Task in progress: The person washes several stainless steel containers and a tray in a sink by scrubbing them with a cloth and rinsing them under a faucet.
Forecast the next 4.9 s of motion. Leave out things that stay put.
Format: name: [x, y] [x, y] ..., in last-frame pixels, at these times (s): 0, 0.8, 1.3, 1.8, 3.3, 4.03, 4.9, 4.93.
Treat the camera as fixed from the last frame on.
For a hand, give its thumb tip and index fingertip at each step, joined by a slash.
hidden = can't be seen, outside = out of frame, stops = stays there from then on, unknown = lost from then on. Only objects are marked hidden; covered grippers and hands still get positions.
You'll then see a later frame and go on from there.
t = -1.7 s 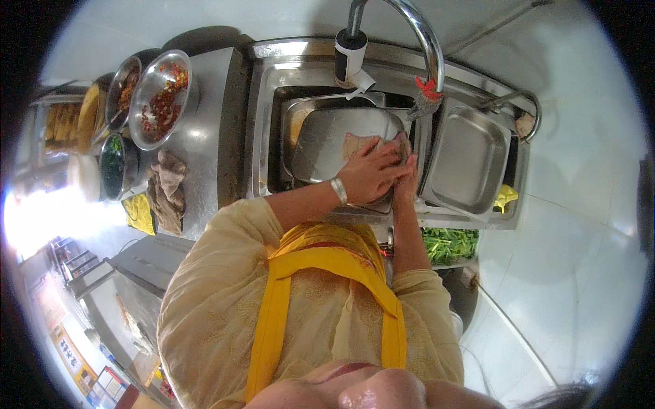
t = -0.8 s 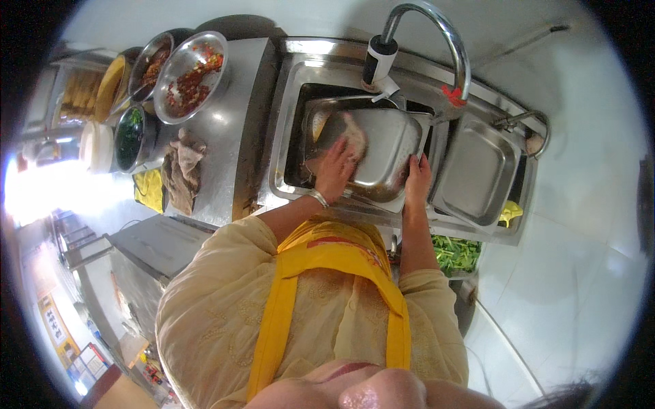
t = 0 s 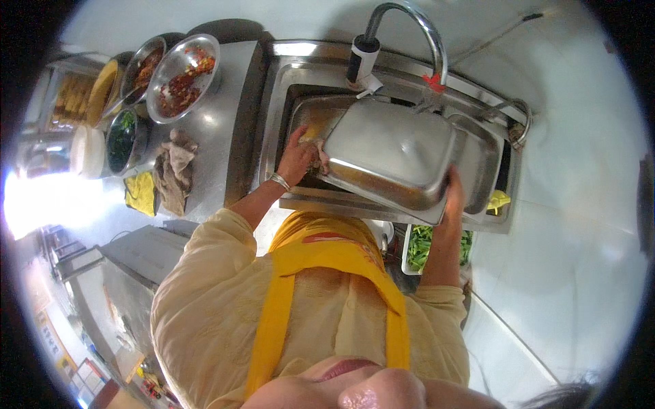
stainless steel rectangular pan: [389, 153] [470, 164] [463, 163] stops
stainless steel rectangular pan: [315, 118] [315, 118] [315, 118] [342, 140] [351, 144] [352, 150] [346, 162] [347, 164]
pinkish-brown dishcloth: [318, 156] [306, 158] [306, 145] [313, 122] [371, 191] [344, 142] [373, 127] [366, 119]
left hand: [313, 151]/[318, 156] [301, 148]/[304, 148] [303, 136]/[304, 138] [305, 124]/[299, 119] [366, 200]/[365, 204] [350, 147]/[351, 133] [385, 142]/[407, 131] [380, 137]/[401, 125]
right hand: [456, 168]/[445, 164] [462, 209]/[466, 208] [414, 181]/[421, 164] [371, 172]/[385, 152] [385, 171]/[386, 167] [376, 194]/[392, 171] [381, 204]/[395, 180] [383, 205]/[397, 180]

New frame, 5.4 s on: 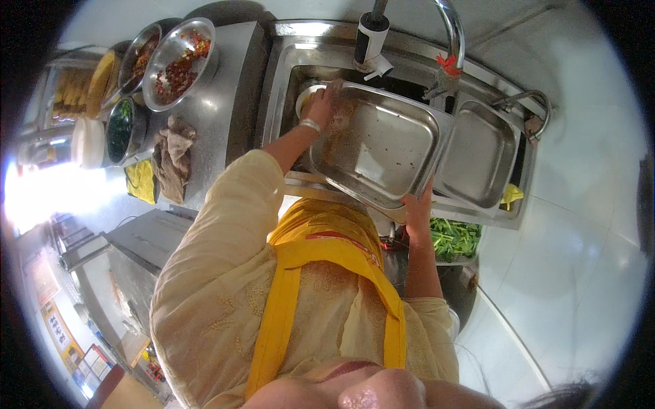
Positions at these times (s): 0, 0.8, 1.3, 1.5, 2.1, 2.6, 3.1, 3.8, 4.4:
stainless steel rectangular pan: [377, 149] [373, 144] [367, 143] [358, 143] [386, 137] [368, 135] [368, 136] [371, 132] [373, 141]
pinkish-brown dishcloth: [336, 100] [308, 73] [360, 116] [397, 135] [342, 147] [404, 140] [379, 172] [389, 174] [337, 132]
left hand: [333, 107]/[331, 89] [303, 76]/[303, 69] [362, 111]/[358, 99] [401, 140]/[404, 125] [344, 150]/[351, 146] [404, 168]/[412, 161] [357, 200]/[364, 198] [375, 205]/[382, 200] [322, 139]/[331, 135]
right hand: [406, 196]/[429, 169] [406, 200]/[421, 176] [396, 196]/[417, 172] [392, 193]/[412, 169] [404, 190]/[426, 168] [406, 175]/[416, 163] [404, 179]/[417, 167] [404, 183]/[419, 167] [406, 190]/[421, 169]

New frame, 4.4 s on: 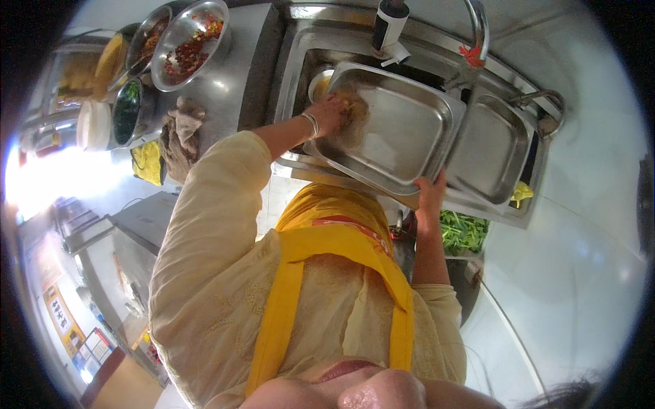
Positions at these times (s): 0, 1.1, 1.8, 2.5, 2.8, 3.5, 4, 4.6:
stainless steel rectangular pan: [387, 129] [419, 137] [421, 144] [405, 139] [401, 134] [413, 133] [418, 131] [410, 139]
pinkish-brown dishcloth: [350, 118] [323, 108] [380, 75] [391, 100] [417, 110] [392, 158] [420, 172] [372, 116]
left hand: [334, 124]/[344, 120] [318, 93]/[322, 95] [379, 63]/[379, 65] [392, 95]/[386, 85] [422, 116]/[421, 100] [394, 169]/[400, 165] [419, 178]/[436, 165] [366, 109]/[371, 98]
right hand: [418, 180]/[433, 160] [448, 209]/[458, 192] [442, 210]/[463, 200] [430, 191]/[446, 173] [423, 189]/[438, 169] [431, 188]/[453, 168] [426, 189]/[451, 169] [416, 200]/[442, 179]

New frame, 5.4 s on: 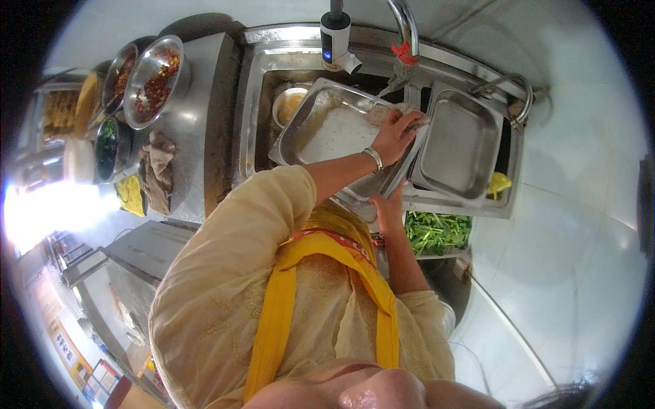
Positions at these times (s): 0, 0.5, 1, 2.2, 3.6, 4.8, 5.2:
stainless steel rectangular pan: [343, 140] [359, 136] [358, 136] [359, 120] [391, 146] [436, 156] [475, 147]
pinkish-brown dishcloth: [389, 117] [371, 184] [330, 159] [274, 139] [349, 100] [319, 127] [349, 80]
left hand: [411, 134]/[417, 116] [379, 186]/[382, 188] [334, 187]/[334, 190] [271, 131]/[275, 115] [355, 110]/[353, 96] [320, 120]/[325, 112] [354, 74]/[360, 54]
right hand: [373, 197]/[397, 171] [390, 176]/[404, 150] [388, 167]/[409, 139] [408, 111]/[400, 94] [432, 143]/[436, 133] [497, 172]/[501, 169] [480, 198]/[485, 191]

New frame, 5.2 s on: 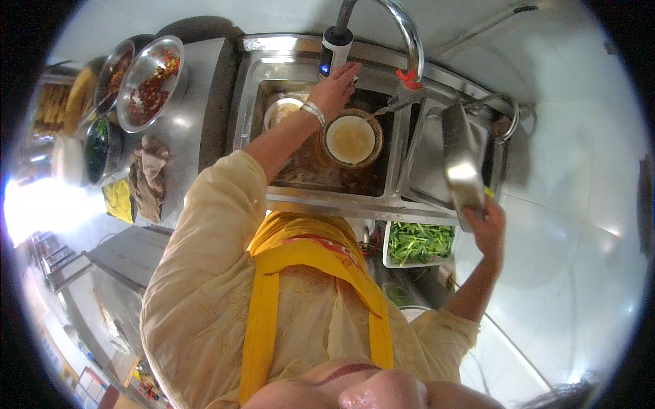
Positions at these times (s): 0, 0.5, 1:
stainless steel rectangular pan: [464, 164] [449, 157] [448, 162]
pinkish-brown dishcloth: [344, 94] [327, 105] [329, 150]
left hand: [349, 89]/[356, 69] [328, 106]/[336, 89] [330, 138]/[334, 126]
right hand: [466, 210]/[471, 203] [431, 203]/[431, 195] [363, 145]/[348, 139]

